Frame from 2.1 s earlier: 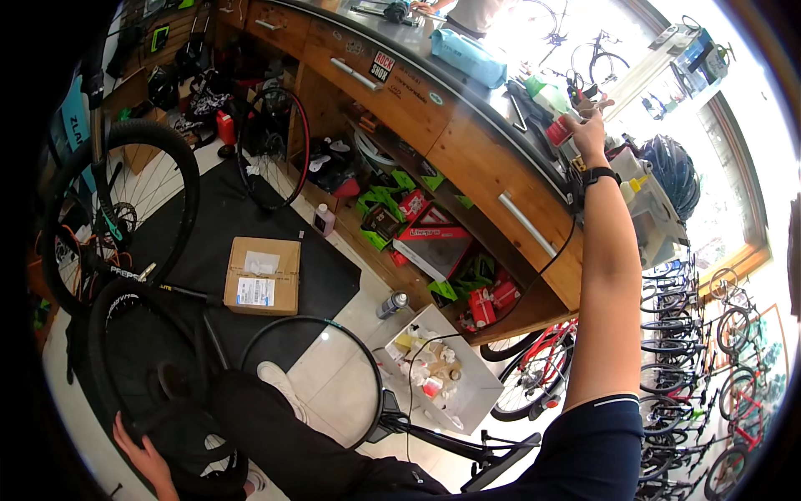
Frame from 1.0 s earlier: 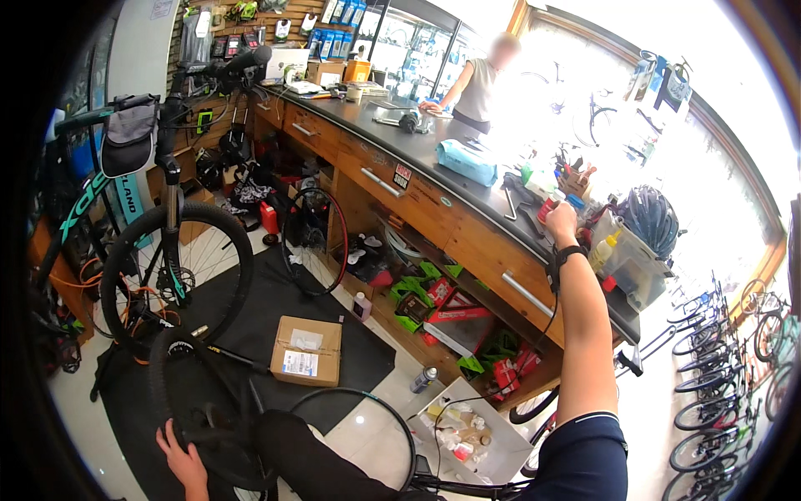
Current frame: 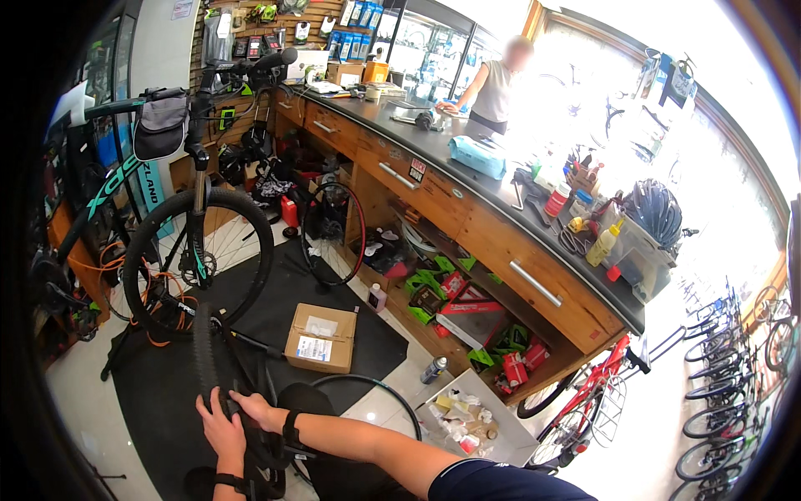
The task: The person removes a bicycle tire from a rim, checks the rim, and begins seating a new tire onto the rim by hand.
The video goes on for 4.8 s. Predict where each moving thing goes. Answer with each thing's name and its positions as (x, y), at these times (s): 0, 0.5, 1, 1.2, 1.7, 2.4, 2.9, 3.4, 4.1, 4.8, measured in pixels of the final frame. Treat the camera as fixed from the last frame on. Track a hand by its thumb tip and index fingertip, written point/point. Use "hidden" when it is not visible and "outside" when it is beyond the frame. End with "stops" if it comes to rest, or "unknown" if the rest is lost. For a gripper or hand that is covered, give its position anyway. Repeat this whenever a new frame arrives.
bicycle wheel with black knobby tire: (235, 398) (239, 404) (242, 421) (238, 421) (229, 410) (227, 416) (231, 417) (242, 409) (230, 410) (227, 411)
black rubber inner tube: (260, 403) (268, 429) (272, 432) (284, 442) (294, 434) (290, 427) (291, 425) (287, 437) stops
left hand: (230, 416)/(213, 389) (249, 425)/(226, 399) (247, 424)/(224, 403) (233, 426)/(215, 404) (217, 411)/(192, 403) (206, 414)/(199, 407) (210, 416)/(208, 403) (226, 420)/(211, 402) (196, 415)/(182, 402) (196, 404)/(177, 395)
right hand: (231, 386)/(231, 405) (251, 389)/(251, 396) (250, 404)/(249, 404) (261, 419)/(262, 415) (274, 413)/(278, 412) (274, 406)/(272, 402) (275, 406)/(273, 401) (272, 409)/(269, 404) stops

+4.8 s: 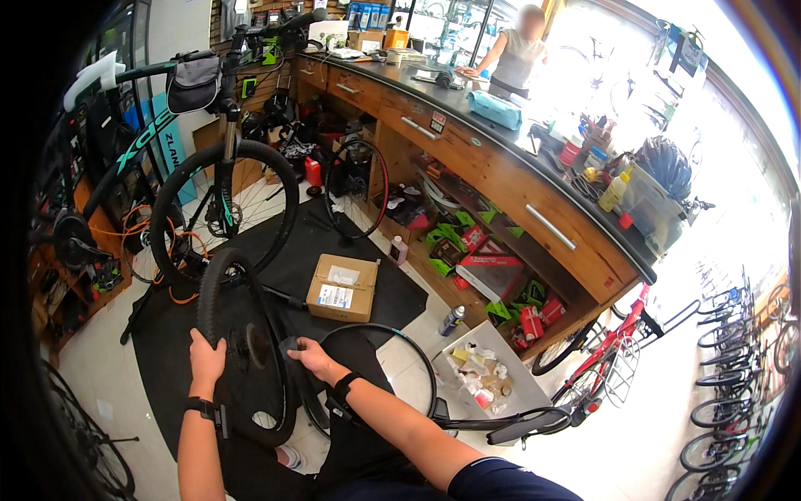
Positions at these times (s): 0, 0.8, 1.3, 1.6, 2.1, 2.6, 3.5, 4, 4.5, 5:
bicycle wheel with black knobby tire: (247, 347) (259, 348) (262, 349) (270, 349) (280, 345) (275, 347) (275, 350) (276, 360) (265, 362) (265, 356)
black rubber inner tube: (304, 382) (303, 385) (297, 381) (298, 393) (304, 395) (299, 391) (301, 396) (299, 397) (293, 404) (297, 404)
left hand: (217, 340)/(198, 332) (252, 340)/(234, 333) (257, 344)/(243, 337) (276, 348)/(253, 343) (289, 346)/(270, 342) (281, 348)/(261, 344) (285, 364)/(263, 357) (286, 397)/(261, 382) (273, 416)/(244, 398) (269, 417)/(254, 403)
right hand: (287, 350)/(287, 346) (286, 350)/(284, 349) (281, 346)/(276, 342) (272, 349)/(268, 339) (278, 344)/(272, 338) (284, 333)/(271, 338) (279, 337)/(269, 339) (274, 338)/(264, 341) (254, 359)/(245, 356) (251, 367)/(245, 362)

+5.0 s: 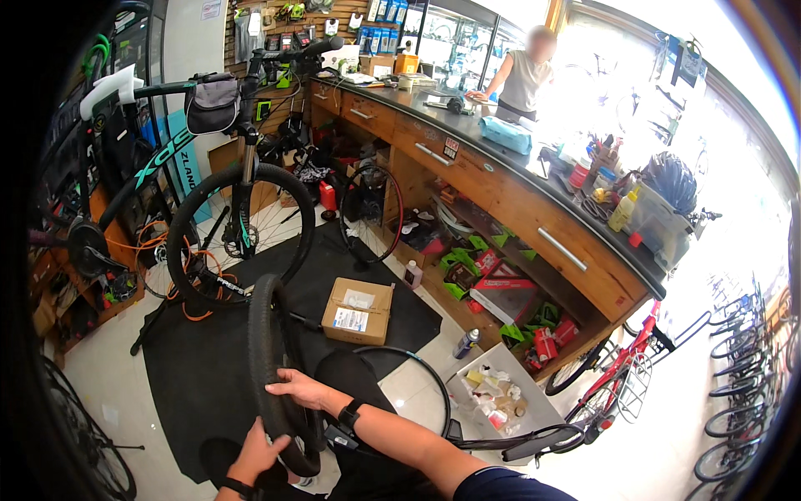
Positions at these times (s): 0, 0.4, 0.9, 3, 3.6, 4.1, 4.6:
left hand: (284, 435)/(269, 421) (262, 360)/(246, 350) (280, 373)/(267, 364) (278, 409)/(249, 383) (283, 436)/(265, 418) (263, 353)/(237, 346) (262, 358)/(236, 352)
right hand: (268, 386)/(262, 381) (273, 408)/(270, 407) (284, 358)/(270, 368) (259, 379)/(257, 387) (266, 357)/(254, 370) (265, 368)/(253, 391) (263, 367)/(249, 384)

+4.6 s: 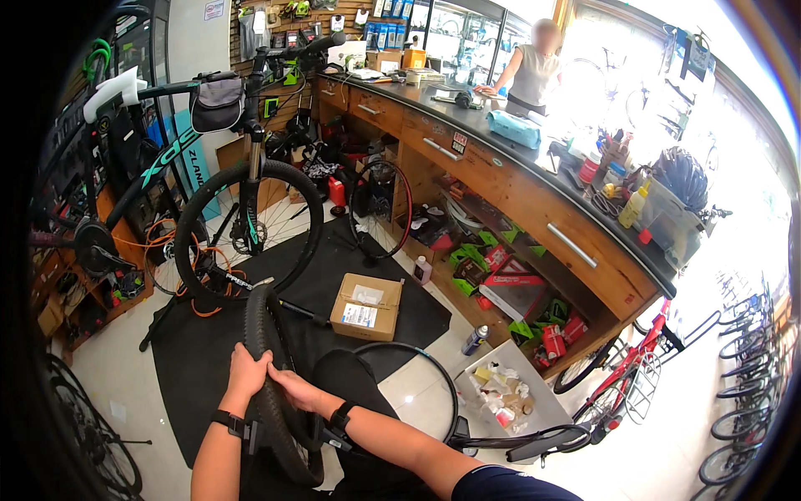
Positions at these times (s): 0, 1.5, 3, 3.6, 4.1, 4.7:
black rubber inner tube: (307, 427) hidden hidden hidden (317, 426) (322, 414)
left hand: (269, 353)/(244, 347) (267, 380)/(245, 359) (267, 385)/(244, 365) (266, 388)/(241, 367) (283, 389)/(257, 367) (302, 400)/(274, 378)
right hand: (270, 362)/(256, 379) (263, 357)/(251, 374) (262, 363)/(253, 380) (260, 368)/(252, 383) (278, 367)/(264, 379) (302, 329)/(284, 343)

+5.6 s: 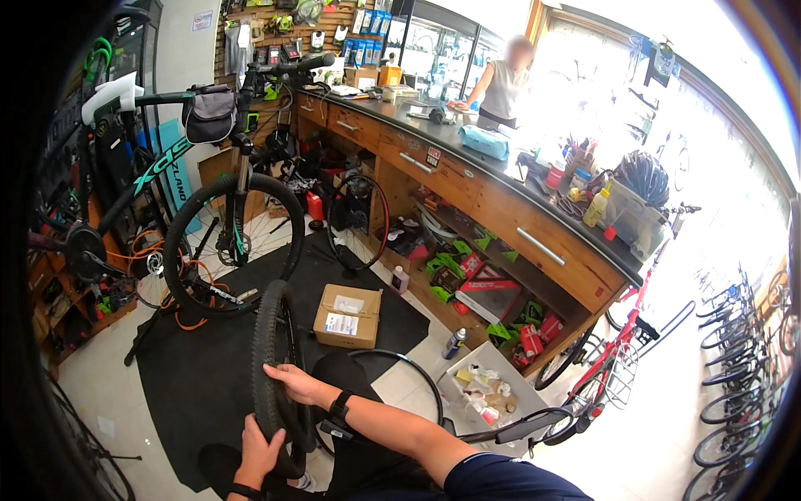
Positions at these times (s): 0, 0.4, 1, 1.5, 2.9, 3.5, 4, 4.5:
bicycle wheel with black knobby tire: (278, 380) (277, 386) (282, 387) (283, 387) (290, 391) (281, 395) (283, 394) (287, 393)
left hand: (280, 431)/(255, 413) (283, 395)/(247, 362) (291, 404)/(259, 375) (280, 405)/(263, 382) (262, 352)/(277, 334) unknown
right hand: (266, 365)/(262, 376) (273, 381)/(269, 399) (289, 331)/(270, 347) (272, 334)/(259, 353) (279, 368)/(276, 380) (275, 370)/(273, 384) (278, 369)/(274, 385) (277, 370)/(280, 383)

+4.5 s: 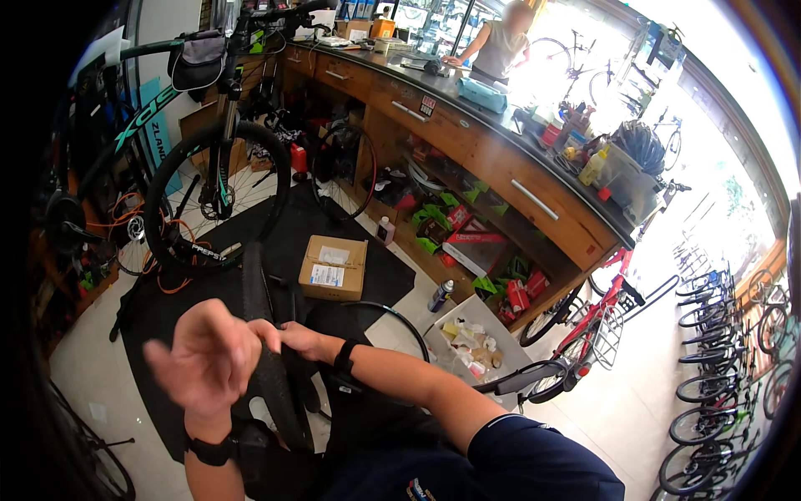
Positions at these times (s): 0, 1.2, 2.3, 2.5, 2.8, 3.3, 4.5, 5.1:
black rubber inner tube: (308, 388) (306, 387) (307, 390) (307, 389) (304, 390) (302, 373) hidden (303, 371)
left hand: (156, 342)/(232, 359) (259, 314)/(236, 315) (261, 315)/(240, 316) (261, 313)/(243, 315) (263, 314)/(248, 315) (268, 317)/(253, 319) (274, 324)/(259, 326) (262, 324)/(252, 325)
right hand: (261, 326)/(264, 341) (261, 333)/(265, 345) (264, 336)/(266, 350) (265, 334)/(266, 348) (271, 324)/(261, 341) (271, 300)/(256, 316) (275, 304)/(261, 319) (265, 302)/(252, 319)

